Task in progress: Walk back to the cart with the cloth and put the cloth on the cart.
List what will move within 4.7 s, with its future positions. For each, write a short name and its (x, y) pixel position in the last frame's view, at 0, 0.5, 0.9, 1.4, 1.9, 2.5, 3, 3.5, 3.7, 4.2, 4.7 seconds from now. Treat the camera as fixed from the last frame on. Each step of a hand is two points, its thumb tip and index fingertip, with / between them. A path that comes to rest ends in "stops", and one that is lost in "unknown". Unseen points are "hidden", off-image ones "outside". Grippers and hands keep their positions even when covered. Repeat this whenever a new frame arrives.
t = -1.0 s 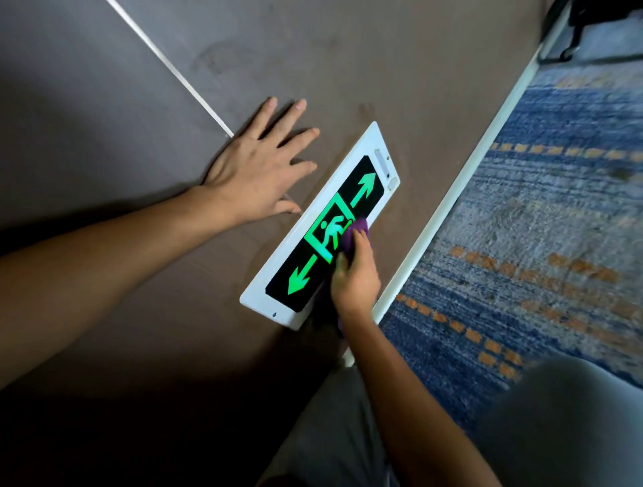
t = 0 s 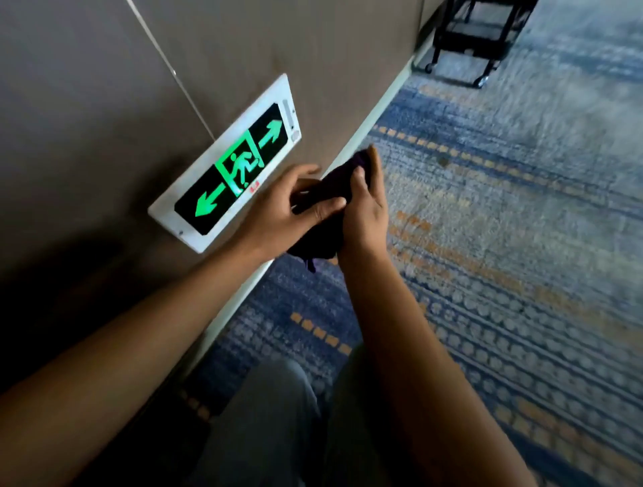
purple cloth: (329, 209) (413, 138) hidden hidden hidden hidden hidden outside outside outside outside
left hand: (342, 204)/(327, 172) (410, 68)/outside unknown
right hand: (354, 175)/(362, 153) (513, 78)/(484, 87) unknown

